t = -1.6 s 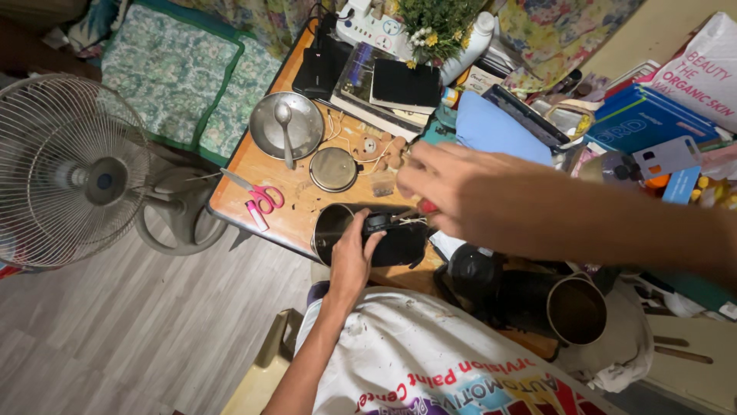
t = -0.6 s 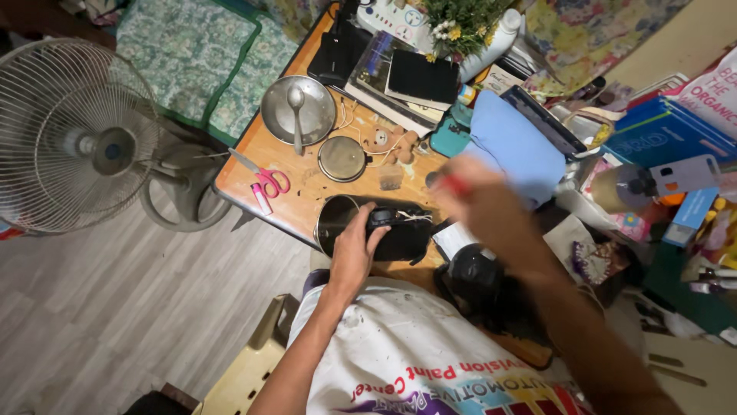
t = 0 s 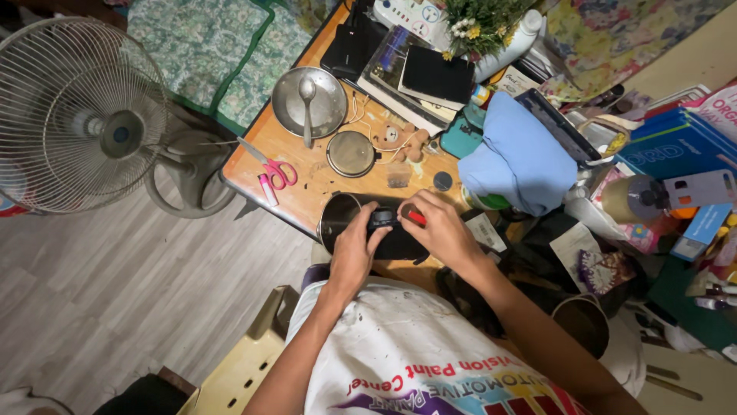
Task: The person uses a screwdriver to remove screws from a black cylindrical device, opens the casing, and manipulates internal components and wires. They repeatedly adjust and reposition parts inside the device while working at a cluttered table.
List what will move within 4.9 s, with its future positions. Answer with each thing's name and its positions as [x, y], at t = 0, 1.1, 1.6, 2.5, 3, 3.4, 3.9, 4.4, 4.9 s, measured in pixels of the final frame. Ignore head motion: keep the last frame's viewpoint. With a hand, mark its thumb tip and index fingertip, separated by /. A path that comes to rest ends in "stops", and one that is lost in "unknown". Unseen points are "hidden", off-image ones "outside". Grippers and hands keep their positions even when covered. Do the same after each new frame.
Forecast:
black cylindrical kettle body: [378, 227] [375, 222] [373, 222] [369, 222] [365, 223] [366, 221] [371, 223] [358, 223] [360, 226]
red-handled screwdriver: [415, 216] [405, 172] [401, 167] [432, 195] [481, 170] [494, 185] [402, 213] [376, 223] [382, 210]
small black switch with white wires: [385, 216] [385, 216] [385, 216] [402, 196] [453, 179] [411, 186] stops
left hand: [387, 227]/[375, 204] [372, 238]/[361, 214] [368, 234]/[359, 211] [377, 226]/[367, 205] [350, 235]/[345, 213] [336, 231]/[332, 207] [343, 224]/[336, 204] [353, 228]/[340, 194] [352, 230]/[336, 196]
right hand: [401, 219]/[404, 209] [397, 185]/[406, 183] [389, 177]/[399, 175] [410, 198]/[412, 187] [463, 175]/[462, 173] [468, 178]/[475, 180] [425, 197]/[427, 212] [364, 235]/[363, 207] [370, 227]/[367, 203]

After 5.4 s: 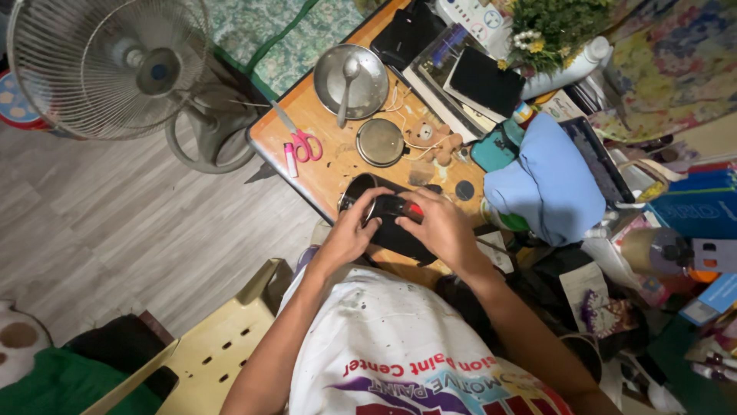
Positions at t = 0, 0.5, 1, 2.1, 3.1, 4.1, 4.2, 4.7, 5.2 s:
black cylindrical kettle body: [390, 217] [404, 221] [404, 221] [410, 218] [416, 220] [405, 232] stops
red-handled screwdriver: [413, 209] [518, 223] [457, 228] [438, 252] [447, 251] [434, 234] [434, 231] [422, 226] [422, 226]
left hand: [381, 223]/[388, 193] [377, 225]/[381, 204] [381, 228]/[386, 208] [379, 241]/[385, 221] [378, 249]/[383, 232] [386, 243]/[385, 224] stops
right hand: [399, 222]/[400, 199] [635, 227]/[573, 259] [510, 230]/[490, 255] [442, 263]/[446, 252] [445, 271]/[439, 250] [443, 250]/[459, 229] [451, 248]/[463, 229] [448, 242]/[442, 223] [462, 245]/[443, 214]

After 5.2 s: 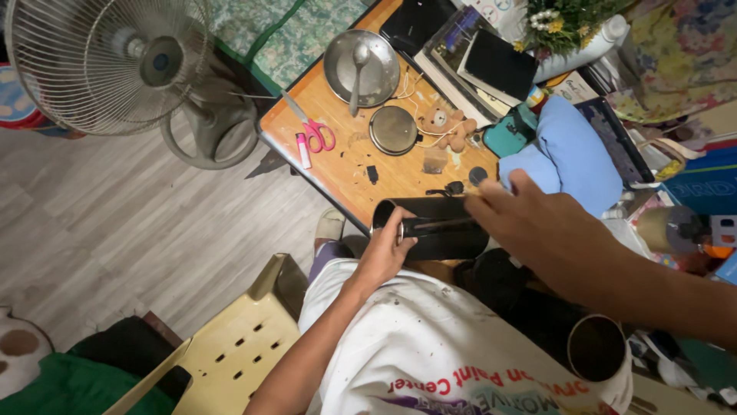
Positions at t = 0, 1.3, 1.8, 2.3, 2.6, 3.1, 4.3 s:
red-handled screwdriver: [463, 221] [472, 218] [476, 220] [473, 216] [475, 215] [504, 211] [524, 159]
left hand: [414, 239]/[410, 219] [409, 236]/[408, 219] [406, 238]/[405, 220] [407, 239]/[406, 221] [407, 238]/[406, 220] [406, 237]/[404, 218] [403, 232]/[396, 187]
right hand: [506, 240]/[486, 209] [490, 237]/[487, 208] [486, 237]/[488, 201] [493, 232]/[488, 213] [500, 230]/[496, 210] [544, 221]/[537, 197] [560, 162]/[568, 153]

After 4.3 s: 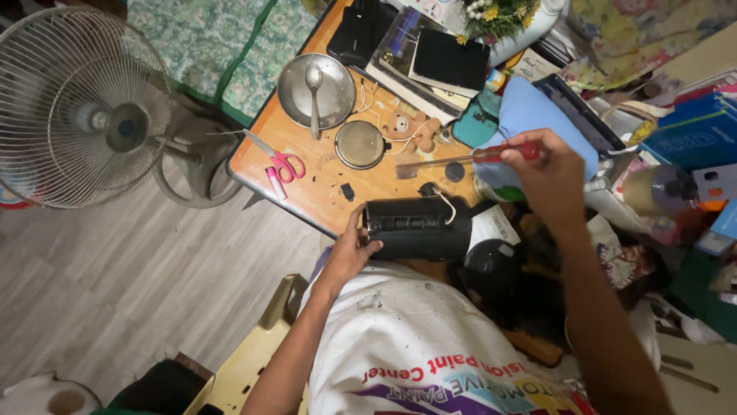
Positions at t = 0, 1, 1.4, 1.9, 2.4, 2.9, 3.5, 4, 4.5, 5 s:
black cylindrical kettle body: [417, 228] [419, 235] [418, 244] [421, 248] [422, 244] [421, 241] [418, 245] stops
red-handled screwdriver: [472, 158] [435, 166] [411, 172] [430, 184] [425, 195] [423, 188] [426, 191] stops
left hand: [380, 246]/[365, 204] [382, 259]/[374, 217] [385, 266]/[373, 226] [386, 258]/[374, 233] [388, 262]/[386, 238] [387, 264]/[383, 245] [388, 263]/[380, 241] [366, 271]/[356, 235] [348, 248]/[347, 238] [359, 217]/[356, 214]
right hand: [506, 154]/[513, 143] [471, 166]/[474, 161] [444, 165]/[447, 162] [463, 181]/[466, 176] [461, 182]/[462, 180] [447, 178]/[452, 173] [372, 209]/[374, 203] [357, 215]/[353, 208] [357, 213]/[344, 208] [361, 207]/[360, 200]

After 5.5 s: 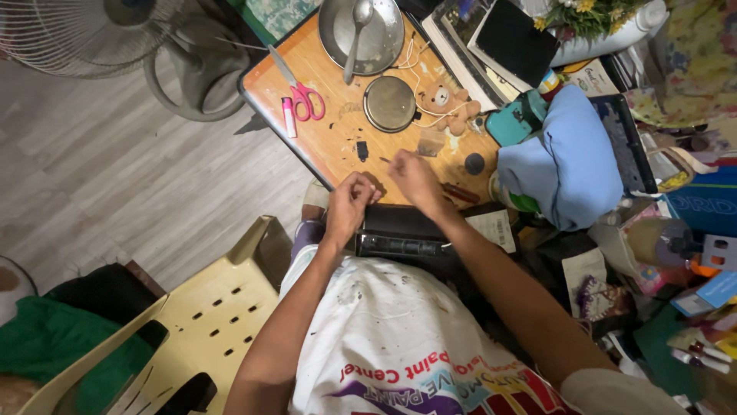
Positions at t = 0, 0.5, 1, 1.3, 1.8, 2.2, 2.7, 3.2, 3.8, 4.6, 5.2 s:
red-handled screwdriver: [446, 188] [418, 173] [449, 185] [446, 191] [447, 193] [452, 193] [454, 197] [453, 199] [469, 240] [417, 212] [418, 227]
left hand: [371, 182]/[371, 187] [371, 185]/[370, 189] [370, 185]/[369, 185] [372, 185]/[370, 186] [371, 185]/[369, 186] [372, 186]/[371, 188] [373, 185]/[373, 186] [363, 191]/[368, 189] [371, 243]/[368, 217] stops
right hand: [391, 170]/[396, 168] [419, 174]/[416, 164] [432, 188]/[424, 179] [431, 194]/[421, 184] [430, 193]/[422, 185] [435, 196]/[425, 186] [432, 196]/[426, 189] [436, 199]/[431, 191] [453, 246]/[444, 231] [421, 199]/[417, 188] [417, 244]/[408, 228]

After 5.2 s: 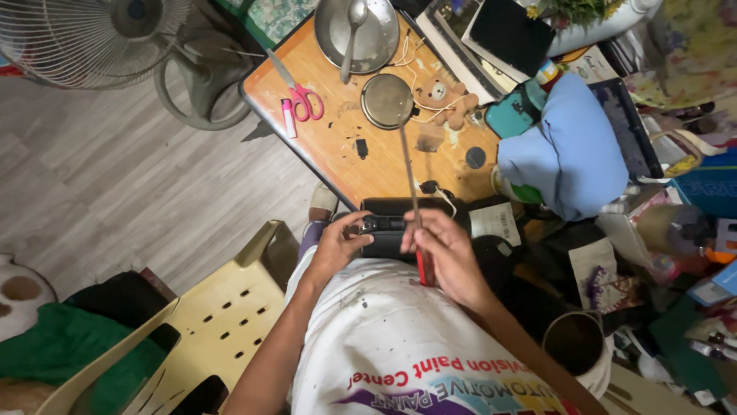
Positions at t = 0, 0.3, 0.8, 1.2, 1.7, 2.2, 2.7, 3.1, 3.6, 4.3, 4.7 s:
red-handled screwdriver: [415, 213] [416, 209] [504, 250] [495, 258] [460, 251] [441, 241] [423, 238] [408, 235] [405, 233] [397, 235] [392, 233]
right hand: [417, 233]/[407, 218] [432, 269]/[424, 225] [556, 288]/[554, 253] [537, 289]/[530, 258] [492, 280]/[472, 255] [468, 261]/[452, 242] [440, 258]/[432, 236] [420, 249]/[421, 238] [421, 247]/[420, 235] [409, 247]/[418, 240] [411, 246]/[414, 239]

